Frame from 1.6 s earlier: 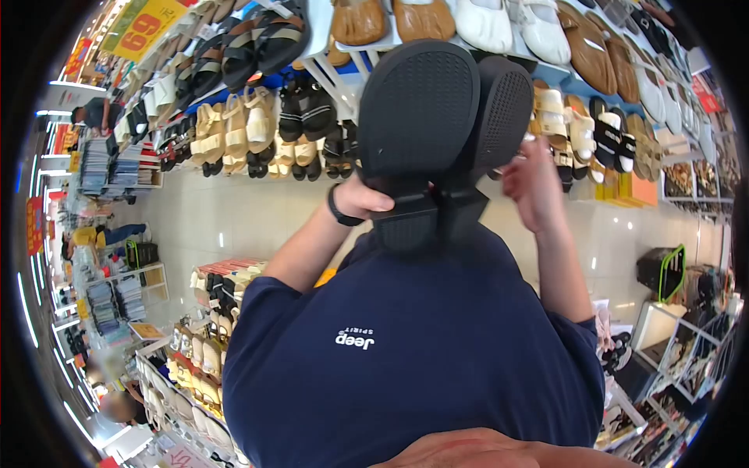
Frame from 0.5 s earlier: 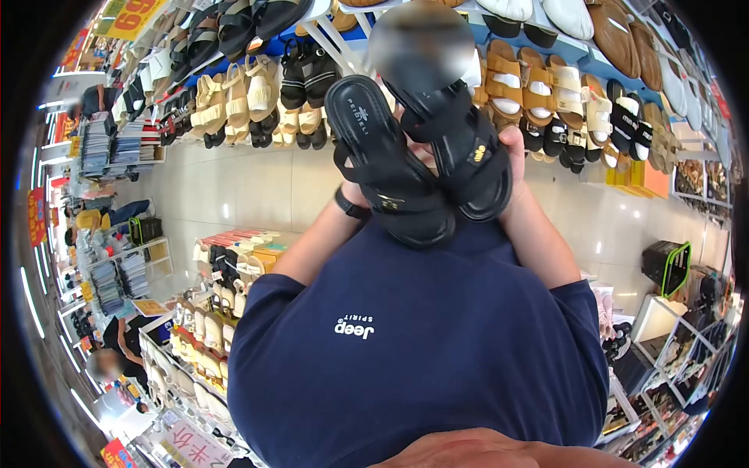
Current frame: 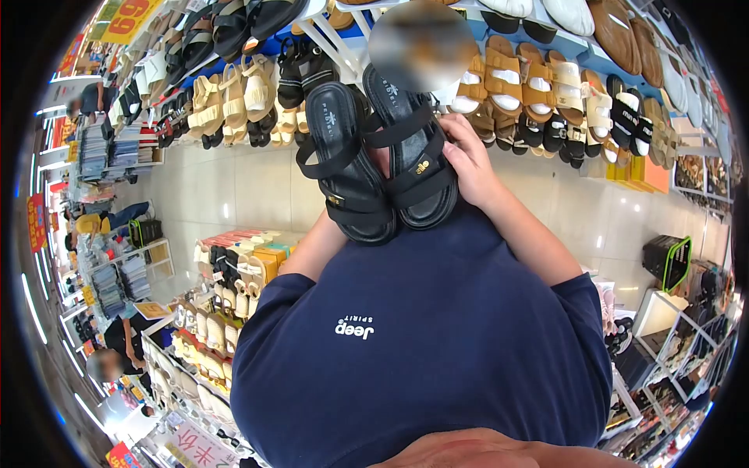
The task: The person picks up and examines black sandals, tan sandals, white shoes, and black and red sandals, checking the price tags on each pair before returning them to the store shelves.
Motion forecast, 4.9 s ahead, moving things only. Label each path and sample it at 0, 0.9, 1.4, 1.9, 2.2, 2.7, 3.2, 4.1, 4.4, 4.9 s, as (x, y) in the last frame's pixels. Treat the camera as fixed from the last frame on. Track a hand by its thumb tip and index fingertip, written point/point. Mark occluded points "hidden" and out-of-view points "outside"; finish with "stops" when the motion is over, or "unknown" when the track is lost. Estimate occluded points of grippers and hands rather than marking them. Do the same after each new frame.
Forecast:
pair of black strappy sandals: (380, 154) hidden hidden hidden hidden hidden hidden (367, 150) (360, 159) (361, 164)
right hand: (445, 147)/(433, 126) (454, 143)/(441, 120) (438, 157)/(440, 144) (456, 129)/(459, 106) (455, 153)/(452, 165) (456, 153)/(455, 163) (471, 147)/(481, 141) (385, 228)/(370, 187) (377, 230)/(376, 201) (373, 227)/(381, 211)

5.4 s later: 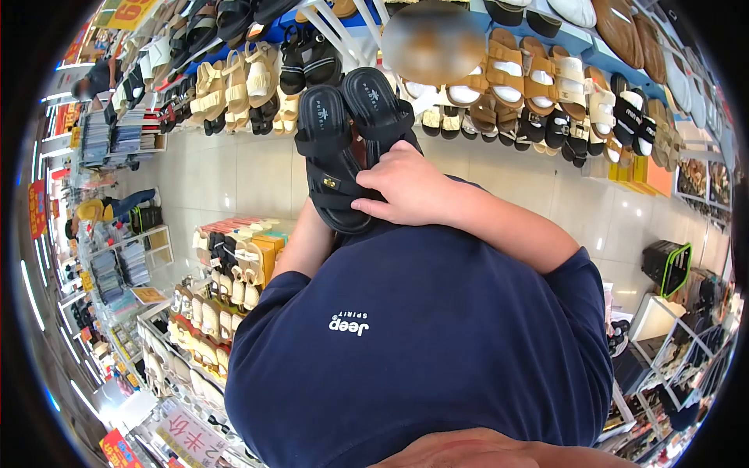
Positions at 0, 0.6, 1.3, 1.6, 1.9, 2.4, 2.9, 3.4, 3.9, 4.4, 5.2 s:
pair of black strappy sandals: (353, 146) (364, 156) (426, 123) hidden hidden hidden (487, 111) (487, 111) (487, 111) hidden hidden
right hand: (362, 207)/(374, 193) (361, 189)/(373, 173) (426, 130)/(432, 124) (428, 102)/(432, 90) (435, 85)/(442, 72) (445, 86)/(453, 71) (465, 217)/(467, 219) (532, 211)/(532, 212) (538, 243)/(537, 244) (544, 219)/(543, 222) (581, 203)/(579, 205)

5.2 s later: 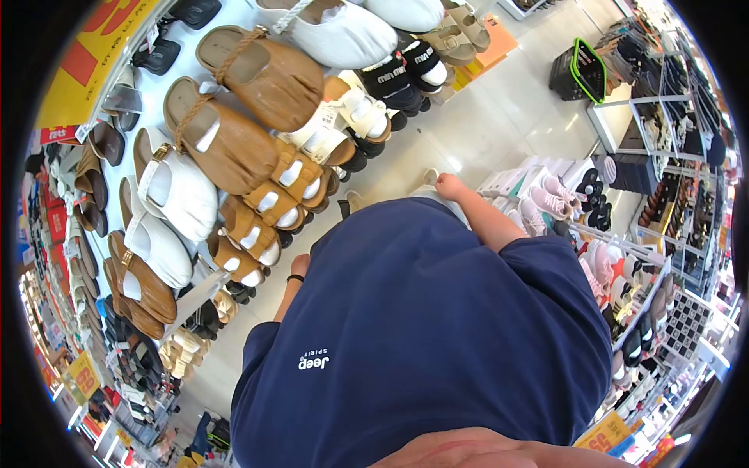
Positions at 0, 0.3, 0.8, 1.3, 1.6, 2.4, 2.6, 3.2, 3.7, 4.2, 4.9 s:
pair of tan buckle sandals: hidden (441, 78) (441, 78) (441, 78) (441, 78) hidden hidden (465, 85) (517, 121) (554, 112) (510, 122)
left hand: (311, 257)/(310, 261) (335, 242)/(335, 238) (374, 214)/(367, 211) (366, 240)/(361, 237) (373, 251)/(368, 250) (464, 268)/(456, 271) (468, 267)/(462, 268) (429, 260)/(422, 261) (417, 188)/(409, 185) (514, 146)/(491, 100) (466, 182)/(456, 149)
right hand: (436, 185)/(438, 183) (456, 166)/(457, 166) (474, 148)/(473, 147) (488, 146)/(487, 144) (483, 118)/(478, 108) (441, 69)/(430, 60) (443, 71)/(431, 61) (463, 79)/(457, 70) (523, 107)/(521, 105) (583, 78)/(539, 67) (541, 90)/(509, 94)

